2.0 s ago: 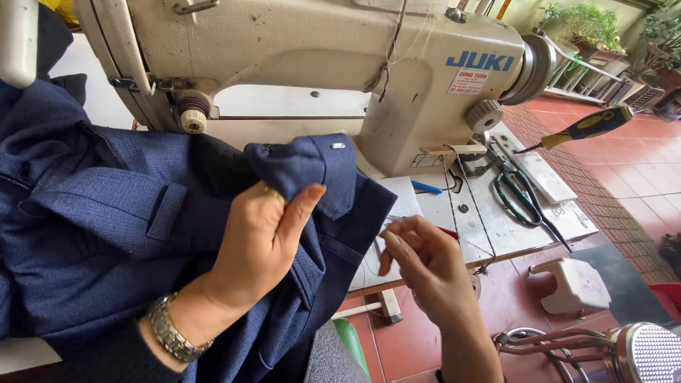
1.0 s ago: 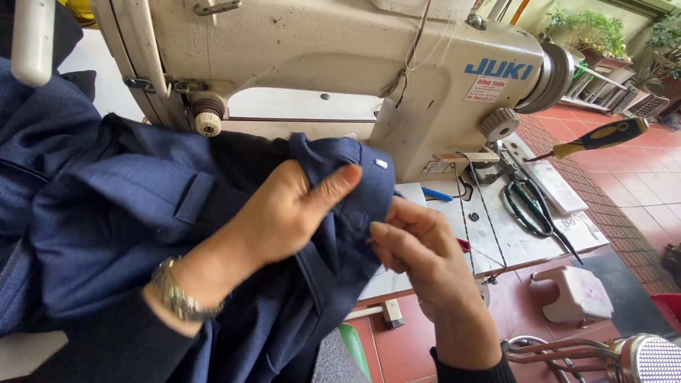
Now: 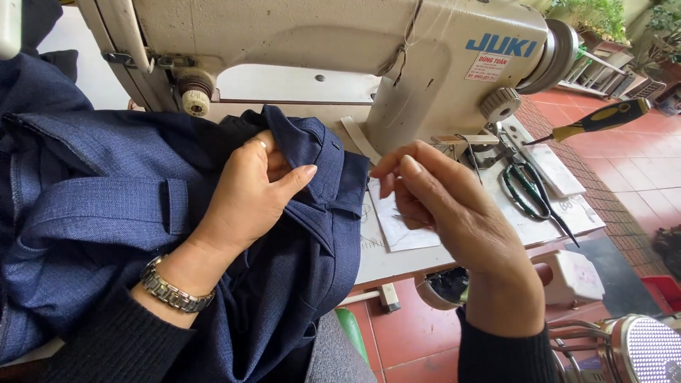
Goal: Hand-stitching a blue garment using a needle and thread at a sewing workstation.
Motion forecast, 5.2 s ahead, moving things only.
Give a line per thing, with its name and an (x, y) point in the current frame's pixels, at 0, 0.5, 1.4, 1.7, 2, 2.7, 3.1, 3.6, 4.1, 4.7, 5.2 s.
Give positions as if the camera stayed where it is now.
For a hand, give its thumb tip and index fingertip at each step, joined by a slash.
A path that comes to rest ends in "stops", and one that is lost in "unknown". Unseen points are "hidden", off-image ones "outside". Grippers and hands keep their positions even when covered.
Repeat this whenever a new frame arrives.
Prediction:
sewing needle with thread: (402, 157) (339, 123) (351, 185) (331, 185) (323, 189) stops
left hand: (316, 170)/(309, 153) (311, 180)/(330, 180) (314, 187)/(321, 152) (314, 184)/(291, 124) (313, 181)/(313, 173) (314, 180)/(310, 176) (315, 181)/(309, 176) (318, 182)/(311, 176) (320, 185)/(313, 178) stops
right hand: (404, 160)/(372, 177) (340, 128)/(320, 157) (360, 193)/(360, 197) (341, 198)/(336, 196) (334, 201)/(327, 197) (334, 202)/(322, 198) (338, 203)/(321, 198) (339, 201)/(320, 200) (333, 198)/(325, 196) stops

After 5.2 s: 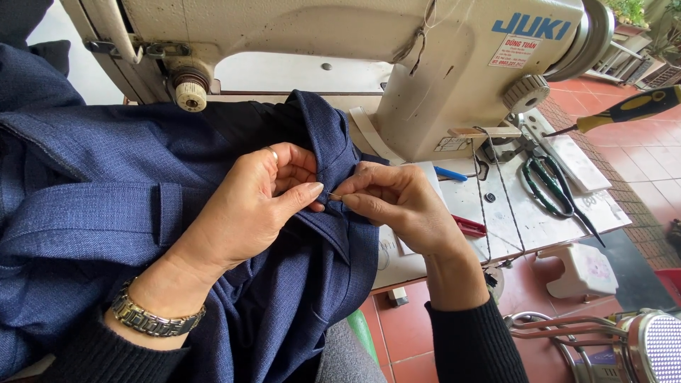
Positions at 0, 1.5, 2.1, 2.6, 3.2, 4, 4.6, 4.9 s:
left hand: (324, 188)/(325, 177) (325, 189)/(329, 174) (326, 190)/(330, 175) (327, 190)/(330, 174) (327, 192)/(331, 176) (327, 189)/(331, 173) (331, 189)/(330, 172) (328, 187)/(327, 163)
right hand: (345, 200)/(334, 197) (342, 198)/(335, 199) (342, 199)/(336, 199) (340, 196)/(336, 200) (343, 198)/(336, 201) (339, 197)/(336, 199) (336, 195)/(341, 199) (352, 199)/(357, 202)

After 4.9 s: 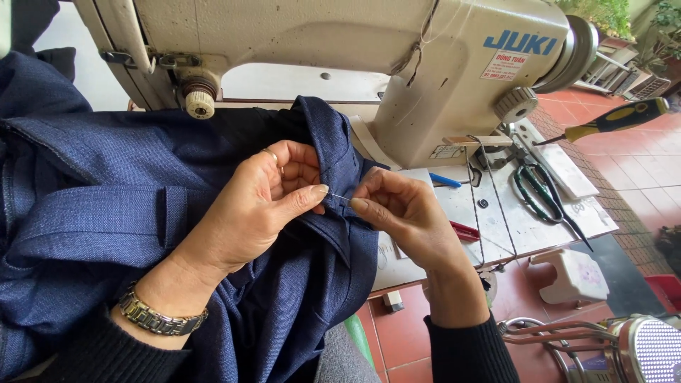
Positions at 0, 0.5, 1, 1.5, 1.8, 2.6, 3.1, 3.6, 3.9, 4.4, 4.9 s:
blue trousers: (172, 221) (173, 223) (175, 222) (178, 223) (177, 222) (176, 224) (172, 222) (167, 220) (169, 230) (159, 224) (149, 212)
sewing needle with thread: (339, 197) (339, 201) (338, 208) (335, 206) (334, 204) (606, 197) (598, 183) (565, 188) (589, 183) (525, 165) (537, 196)
left hand: (330, 192)/(329, 169) (332, 197)/(331, 189) (334, 205)/(333, 211) (331, 210)/(317, 215) (338, 199)/(329, 207) (322, 195)/(323, 173) (326, 180)/(342, 162) (308, 180)/(337, 158) (314, 193)/(370, 173) (283, 169)/(331, 135) (304, 206)/(351, 159)
right hand: (352, 203)/(357, 206) (339, 203)/(350, 213) (344, 210)/(338, 209) (338, 184)/(323, 165) (339, 206)/(339, 207) (624, 182)/(622, 198) (604, 182)/(596, 198) (582, 174)/(569, 193) (606, 182)/(591, 200) (525, 172)/(521, 183) (537, 208)/(536, 207)

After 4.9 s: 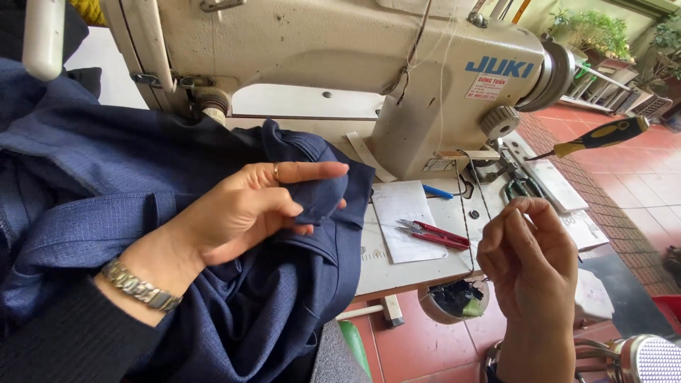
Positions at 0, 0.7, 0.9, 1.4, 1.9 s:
blue trousers: (165, 213) (179, 238) (141, 206) (102, 227) (93, 231)
sewing needle with thread: (512, 205) (511, 42) (423, 112) hidden hidden
left hand: (300, 211)/(343, 170) (229, 101)/(270, 26) (255, 183)/(279, 147) (177, 119)/(176, 119) (172, 120)/(175, 106)
right hand: (512, 216)/(511, 214) (484, 80)/(483, 81) (398, 130)/(400, 135) (285, 116)/(290, 131) (285, 94)/(288, 104)

